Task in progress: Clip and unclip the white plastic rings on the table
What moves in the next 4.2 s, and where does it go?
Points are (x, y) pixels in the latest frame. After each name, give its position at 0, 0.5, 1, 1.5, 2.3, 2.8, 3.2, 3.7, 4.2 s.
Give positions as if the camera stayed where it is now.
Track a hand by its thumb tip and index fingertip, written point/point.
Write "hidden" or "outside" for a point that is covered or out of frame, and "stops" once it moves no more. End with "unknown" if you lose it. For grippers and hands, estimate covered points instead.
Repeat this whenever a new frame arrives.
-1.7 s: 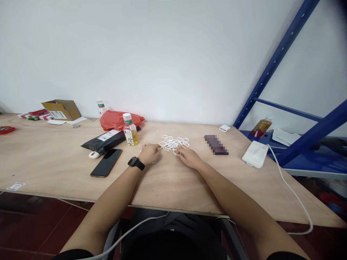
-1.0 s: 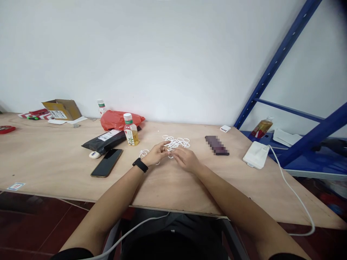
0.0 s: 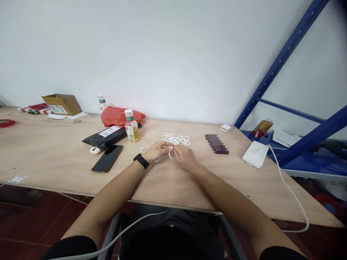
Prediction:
white plastic ring: (171, 153) (170, 154) (162, 150) (157, 153) hidden hidden hidden hidden hidden
white plastic ring: hidden hidden hidden (186, 145) (171, 152) (168, 154) (162, 153) hidden hidden
left hand: (173, 150)/(174, 147) (169, 151)/(171, 150) (161, 148)/(165, 148) (155, 149)/(158, 147) (172, 152)/(173, 151) (166, 150)/(168, 151) (163, 150)/(164, 151) (166, 150)/(171, 145) (168, 151)/(172, 150)
right hand: (174, 150)/(174, 153) (171, 153)/(169, 153) (183, 144)/(181, 140) (187, 145)/(186, 145) (174, 150)/(171, 152) (173, 151)/(171, 152) (172, 151)/(168, 147) (174, 148)/(173, 150) (172, 149)/(171, 152)

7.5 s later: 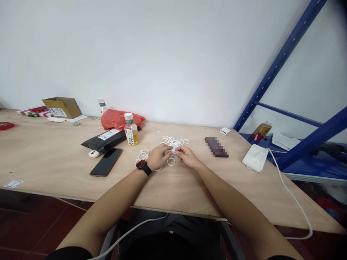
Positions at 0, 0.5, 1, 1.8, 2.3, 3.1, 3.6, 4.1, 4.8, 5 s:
white plastic ring: (176, 150) (175, 157) (170, 154) (166, 157) hidden hidden hidden hidden hidden hidden
white plastic ring: hidden hidden hidden (182, 146) (174, 154) (162, 150) hidden hidden hidden hidden
white plastic ring: hidden hidden hidden hidden hidden hidden (179, 146) (170, 148) (169, 153) (168, 154)
left hand: (171, 153)/(174, 148) (170, 156)/(174, 153) (167, 153)/(169, 154) (170, 154)/(169, 155) (174, 153)/(170, 158) (167, 150)/(163, 153) (168, 153)/(165, 155) (168, 147)/(170, 145) (169, 151)/(170, 151) (165, 151)/(168, 151)
right hand: (175, 151)/(176, 152) (173, 153)/(174, 155) (169, 155)/(170, 156) (187, 147)/(184, 145) (173, 152)/(174, 151) (181, 149)/(178, 146) (180, 149)/(178, 148) (171, 154)/(169, 154) (168, 158)/(170, 160) (168, 158)/(169, 159)

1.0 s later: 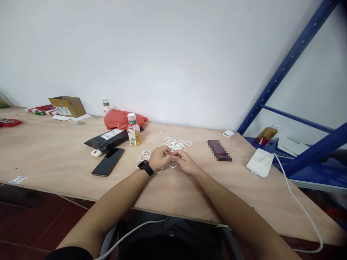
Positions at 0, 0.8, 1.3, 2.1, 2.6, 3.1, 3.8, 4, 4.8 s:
white plastic ring: hidden (184, 148) (176, 156) (164, 151) hidden hidden hidden hidden hidden
white plastic ring: hidden hidden hidden hidden (181, 148) (172, 150) (171, 155) (170, 155) (166, 153)
left hand: (169, 155)/(171, 155) (171, 156)/(171, 156) (176, 155)/(172, 160) (169, 152)/(165, 154) (170, 154)/(166, 157) (170, 148)/(172, 147) (171, 152)/(172, 152) (167, 152)/(170, 152) (162, 149)/(167, 148)
right hand: (171, 157)/(172, 157) (189, 149)/(186, 147) (175, 154)/(176, 153) (183, 151)/(180, 148) (182, 151)/(180, 150) (173, 156)/(171, 156) (170, 160)/(171, 161) (169, 160)/(171, 161) (170, 162)/(165, 158)

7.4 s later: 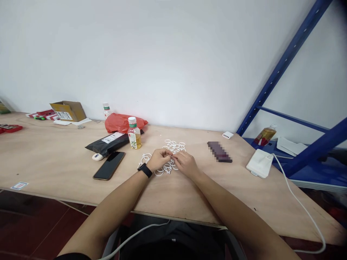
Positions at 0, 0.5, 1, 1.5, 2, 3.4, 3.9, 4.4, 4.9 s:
white plastic ring: (172, 158) (172, 158) (171, 159) (171, 159) (162, 154) hidden hidden hidden hidden
white plastic ring: hidden hidden hidden hidden (170, 147) (174, 157) (168, 154) hidden hidden
left hand: (171, 156)/(172, 155) (172, 156)/(173, 155) (169, 157)/(173, 155) (168, 156)/(171, 156) (162, 152)/(165, 156) (174, 157)/(174, 158) (168, 152)/(170, 151) (164, 154)/(164, 155) (172, 153)/(171, 154)
right hand: (174, 158)/(172, 159) (174, 157)/(172, 158) (174, 158)/(172, 159) (172, 158)/(170, 159) (170, 149)/(168, 148) (174, 156)/(174, 154) (180, 153)/(178, 145) (177, 157)/(174, 154) (174, 155)/(172, 151)

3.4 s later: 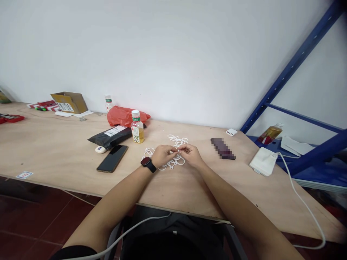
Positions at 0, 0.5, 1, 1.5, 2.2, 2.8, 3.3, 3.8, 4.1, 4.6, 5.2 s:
white plastic ring: (178, 152) (171, 150) hidden hidden hidden hidden hidden hidden hidden hidden hidden
white plastic ring: hidden hidden (179, 150) (177, 149) (177, 154) (177, 154) (168, 155) hidden hidden hidden hidden
left hand: (177, 152)/(178, 153) (171, 148)/(173, 146) (167, 149)/(167, 150) (175, 148)/(175, 150) (176, 154)/(175, 154) (176, 153)/(175, 153) (169, 153)/(168, 153) (175, 149)/(177, 146) (176, 150)/(175, 152) (175, 149)/(175, 149) (174, 151)/(174, 148)
right hand: (178, 151)/(178, 150) (183, 148)/(181, 141) (180, 152)/(177, 149) (177, 150)/(175, 146) (179, 153)/(175, 151) (180, 152)/(176, 148) (181, 152)/(175, 151) (177, 150)/(177, 150) (177, 151)/(176, 148) (190, 148)/(184, 141) (186, 148)/(184, 147)

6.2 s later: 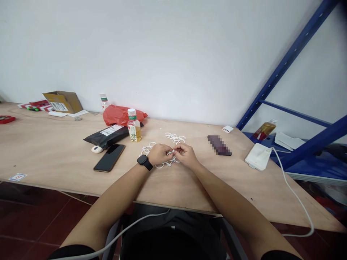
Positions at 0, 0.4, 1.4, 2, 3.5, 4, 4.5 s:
white plastic ring: hidden hidden (183, 142) (174, 150) hidden hidden hidden
left hand: (172, 153)/(170, 156) (175, 152)/(173, 154) (171, 149)/(171, 146) (174, 148)/(168, 154) (173, 149)/(174, 143) (173, 147)/(171, 150) (174, 149)/(171, 153)
right hand: (174, 152)/(173, 151) (178, 151)/(176, 150) (183, 141)/(182, 142) (175, 148)/(174, 146) (177, 146)/(177, 144) (175, 147)/(172, 146) (176, 149)/(170, 146)

